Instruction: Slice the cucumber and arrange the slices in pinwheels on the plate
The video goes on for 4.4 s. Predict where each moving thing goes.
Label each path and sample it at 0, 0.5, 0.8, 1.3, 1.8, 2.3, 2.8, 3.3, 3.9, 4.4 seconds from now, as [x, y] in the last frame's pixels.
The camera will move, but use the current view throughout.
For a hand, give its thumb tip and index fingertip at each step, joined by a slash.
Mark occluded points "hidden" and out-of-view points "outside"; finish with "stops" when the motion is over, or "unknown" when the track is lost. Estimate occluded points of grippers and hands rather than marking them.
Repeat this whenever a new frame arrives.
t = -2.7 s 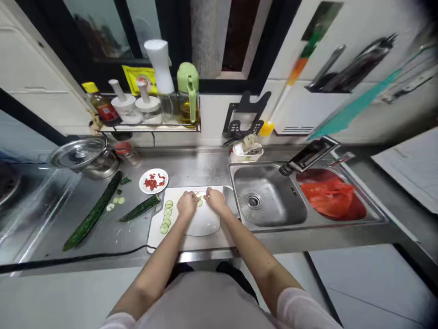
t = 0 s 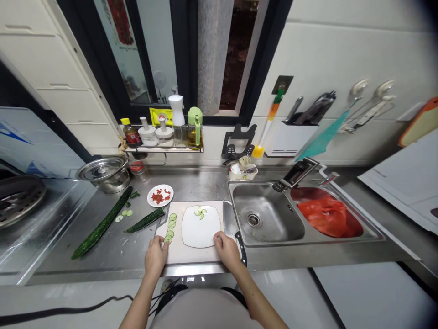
thin cucumber slice: [167, 240] [168, 236] [185, 217] [197, 216] [199, 215] [197, 214] [203, 221] [209, 223] stops
left hand: [165, 241]/[164, 242] [166, 234]/[165, 232] [184, 218]/[181, 214] [197, 214]/[192, 207] [197, 214]/[197, 208] [199, 217]/[196, 207] [205, 220]/[201, 210] [209, 226]/[208, 219] [209, 224]/[210, 222] [209, 224]/[210, 222]
right hand: [216, 237]/[214, 239] [217, 236]/[215, 239] [210, 222]/[209, 225] [199, 212]/[199, 213] [202, 213]/[202, 215] [200, 219]/[200, 221] [206, 221]/[205, 224] [213, 227]/[212, 230] [213, 231]/[212, 230] [213, 232]/[212, 228]

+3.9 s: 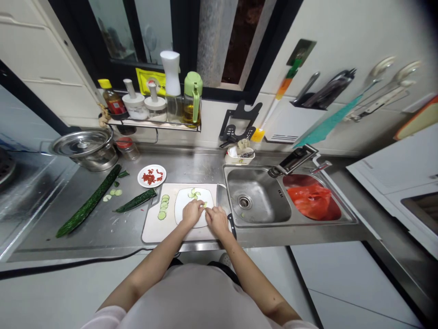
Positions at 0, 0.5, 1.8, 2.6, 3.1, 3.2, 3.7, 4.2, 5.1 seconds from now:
left hand: [203, 206]/[204, 204] [203, 206]/[204, 204] [204, 204]/[205, 203] [204, 204]/[205, 203] [204, 204]/[205, 202] [204, 204]/[205, 202] [186, 208]/[187, 204] [162, 219]/[157, 217] [159, 218]/[157, 216]
right hand: [207, 213]/[206, 211] [207, 213]/[205, 210] [207, 212]/[207, 208] [208, 212]/[208, 209] [208, 212]/[209, 209] [208, 211]/[209, 208] [215, 210]/[214, 206] [214, 210]/[211, 207] [211, 212]/[208, 209]

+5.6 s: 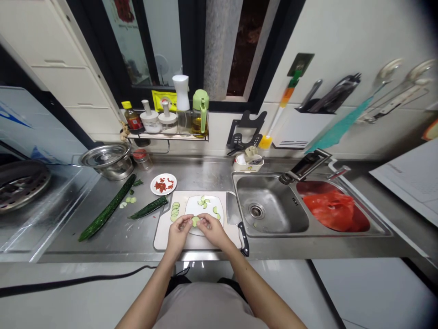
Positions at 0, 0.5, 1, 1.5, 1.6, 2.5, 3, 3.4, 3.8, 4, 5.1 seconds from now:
thin cucumber slice: [195, 221] [197, 219] [197, 222] [199, 221] [198, 218] [203, 225] [216, 216] [217, 215] stops
left hand: [193, 219]/[193, 216] [198, 219]/[196, 216] [196, 219]/[198, 216] [199, 221]/[199, 216] [199, 221]/[198, 213] [205, 228]/[203, 221] [214, 219]/[213, 218] [214, 214]/[214, 215] stops
right hand: [197, 222]/[197, 218] [198, 218]/[198, 222] [200, 219]/[196, 220] [200, 223]/[199, 225] [200, 224]/[200, 226] [204, 225]/[209, 228] [219, 214]/[219, 215] [219, 211]/[219, 211] [219, 210]/[219, 210] [219, 210]/[219, 209] [217, 206]/[218, 206]

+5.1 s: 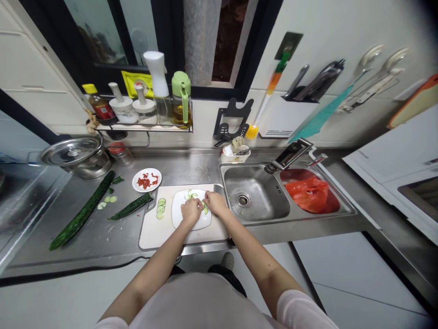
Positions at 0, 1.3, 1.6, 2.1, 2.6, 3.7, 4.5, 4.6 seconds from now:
right hand: [205, 199]/[206, 198] [208, 209]/[212, 206] [208, 207]/[212, 207] [211, 204]/[212, 206] [208, 208]/[212, 206] [209, 207]/[212, 206] [211, 205]/[213, 206] [213, 204]/[213, 206]

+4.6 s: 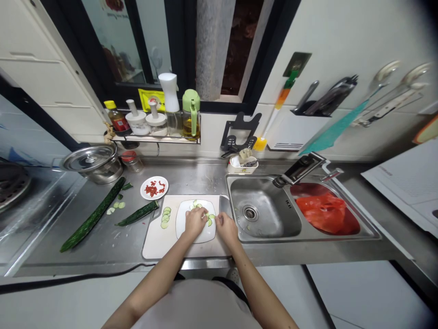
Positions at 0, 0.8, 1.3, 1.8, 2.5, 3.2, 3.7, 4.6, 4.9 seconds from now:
thin cucumber slice: [164, 225] [164, 225] [164, 224] [170, 222] [188, 221] [189, 219] [191, 219] [194, 225] [193, 228]
left hand: [205, 215]/[207, 214] [161, 228]/[159, 224] [162, 226]/[161, 224] [169, 218]/[167, 220] [186, 217]/[185, 215] [190, 215]/[190, 212] [192, 219]/[189, 210] [194, 224]/[194, 213] [191, 230]/[195, 221]
right hand: [217, 217]/[218, 218] [212, 223]/[210, 224] [213, 226]/[211, 226] [207, 224]/[205, 224] [193, 217]/[192, 219] [194, 218]/[192, 220] [194, 221]/[192, 222] [197, 225]/[195, 229] [198, 232]/[196, 236]

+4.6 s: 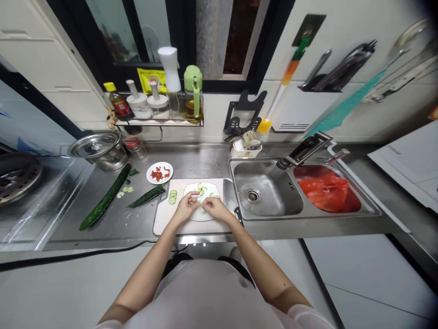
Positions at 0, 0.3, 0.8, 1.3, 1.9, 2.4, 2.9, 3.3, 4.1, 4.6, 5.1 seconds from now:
left hand: [201, 203]/[200, 194] [198, 209]/[201, 202] [197, 210]/[200, 204] [198, 210]/[199, 207] stops
right hand: [203, 205]/[202, 208] [205, 212]/[203, 215] stops

